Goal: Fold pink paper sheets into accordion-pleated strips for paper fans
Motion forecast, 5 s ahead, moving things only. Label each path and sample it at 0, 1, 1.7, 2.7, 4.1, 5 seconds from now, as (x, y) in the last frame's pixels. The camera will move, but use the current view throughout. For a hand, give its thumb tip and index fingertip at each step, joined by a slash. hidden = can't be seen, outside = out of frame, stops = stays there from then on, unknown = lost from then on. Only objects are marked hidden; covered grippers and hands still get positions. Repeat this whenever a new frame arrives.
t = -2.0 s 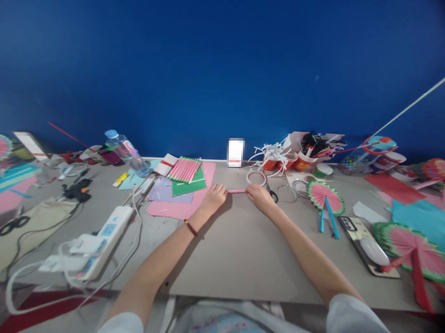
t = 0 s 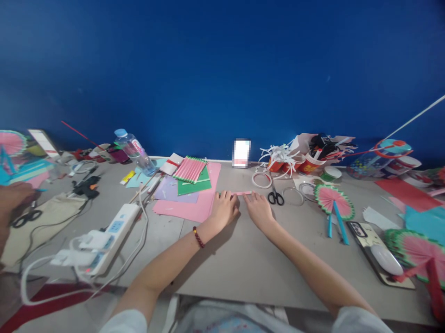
pink pleated paper with green edges: (241, 193) (248, 189) (252, 184) (254, 184) (251, 193) (257, 189)
left hand: (235, 205)/(236, 198) (244, 191)/(245, 195) (252, 185)/(251, 195) (253, 186)/(255, 192) (258, 191)/(258, 196) (258, 190)/(258, 198)
right hand: (250, 203)/(244, 194) (254, 186)/(252, 186) (253, 187)/(253, 179) (256, 183)/(253, 184) (259, 181)/(256, 185) (260, 181)/(261, 187)

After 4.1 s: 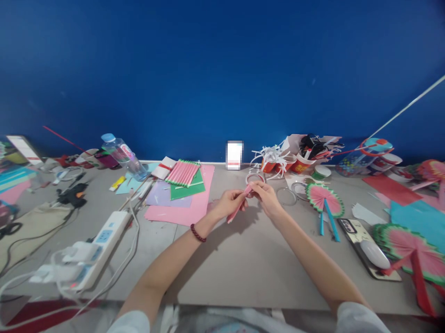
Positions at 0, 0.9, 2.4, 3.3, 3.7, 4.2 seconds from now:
pink pleated paper with green edges: (243, 196) (249, 191) (252, 189) (248, 209) (244, 210) (244, 211)
left hand: (250, 193)/(251, 199) (250, 193)/(251, 201) (251, 194)/(255, 202) (245, 191)/(243, 188) (244, 187)/(242, 189) (242, 186)/(243, 189)
right hand: (250, 184)/(248, 188) (252, 183)/(254, 189) (248, 186)/(249, 191) (243, 203)/(244, 204) (241, 196)/(241, 201) (243, 193)/(246, 189)

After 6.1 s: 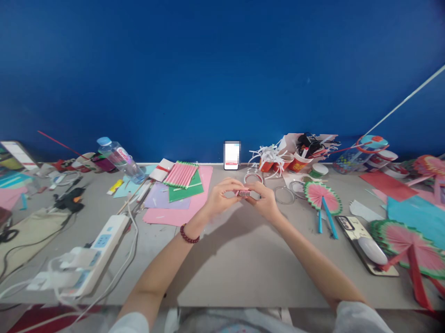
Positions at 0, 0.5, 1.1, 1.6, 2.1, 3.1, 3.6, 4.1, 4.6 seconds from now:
left hand: (245, 196)/(248, 192) (245, 197)/(249, 191) (236, 184)/(232, 178) (234, 190)/(234, 181) (236, 191)/(236, 188) (233, 186)/(229, 189) (229, 182)/(226, 187) (226, 176)/(213, 187) (236, 187)/(225, 195)
right hand: (243, 194)/(242, 193) (244, 194)/(242, 190) (246, 189)/(247, 185) (248, 187)/(248, 186) (241, 192)/(241, 190) (253, 184)/(254, 182) (254, 187)/(256, 188) unknown

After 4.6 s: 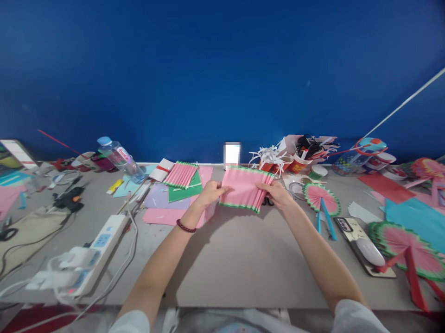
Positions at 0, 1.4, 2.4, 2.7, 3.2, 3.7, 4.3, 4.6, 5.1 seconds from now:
pink pleated paper with green edges: (245, 189) (250, 184) (242, 180) (243, 180) (246, 190) stops
left hand: (236, 188)/(225, 195) (235, 197)/(230, 197) (232, 184)/(231, 187) (231, 182)/(231, 184) (246, 196)/(244, 179) (243, 194)/(246, 191) (245, 195)/(249, 193) (245, 196)/(250, 192) (245, 197)/(247, 198)
right hand: (255, 185)/(258, 185) (259, 181)/(261, 181) (251, 182)/(253, 185) (253, 182)/(253, 182) (248, 191)/(247, 192) (244, 195)/(245, 192) stops

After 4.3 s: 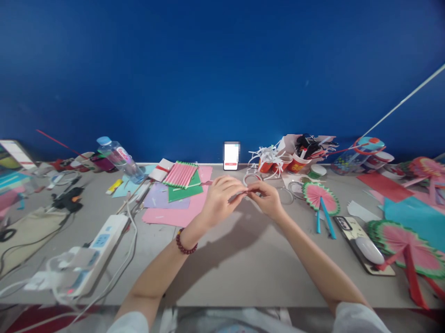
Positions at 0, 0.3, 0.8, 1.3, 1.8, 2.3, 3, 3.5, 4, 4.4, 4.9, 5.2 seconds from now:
pink pleated paper with green edges: (245, 191) (246, 191) (245, 191) (234, 183) (240, 187) (248, 199) (247, 216) (243, 221) (241, 223) (243, 220) (232, 220) (224, 215)
left hand: (244, 194)/(248, 192) (245, 194)/(249, 191) (244, 196)/(247, 196) (232, 187)/(233, 187) (232, 188)/(234, 192) (237, 189)/(237, 188) (243, 193)/(243, 196) (242, 195)/(242, 195) (242, 194)/(239, 192) (244, 193)/(244, 194) stops
right hand: (247, 191)/(246, 192) (247, 191)/(246, 192) (246, 193)/(244, 194) (246, 191)/(244, 192) (248, 191)/(245, 192) (255, 187)/(254, 188) (244, 196)/(246, 195) (249, 197)/(247, 198) (250, 198)/(245, 199) (250, 196)/(248, 196) (250, 197)/(248, 194) (248, 197)/(246, 192)

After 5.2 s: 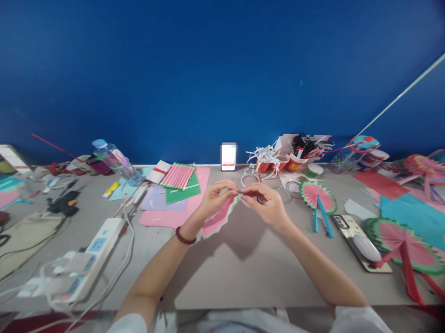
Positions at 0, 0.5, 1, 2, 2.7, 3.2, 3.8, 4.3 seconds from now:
pink pleated paper with green edges: (220, 216) (220, 218) (226, 217) (235, 206) (237, 206) (236, 211) (233, 201) (230, 199)
left hand: (238, 192)/(239, 194) (240, 194)/(241, 196) (242, 195)/(243, 196) (234, 192)/(236, 193) (236, 194)/(238, 195) (235, 195)/(236, 196) (231, 188)/(228, 187) (227, 189)/(225, 187)
right hand: (244, 197)/(242, 193) (245, 196)/(244, 196) (247, 194)/(246, 195) (240, 198)/(241, 196) (242, 196)/(243, 200) (239, 199)/(240, 200) (241, 197)/(236, 195) (237, 193)/(233, 193)

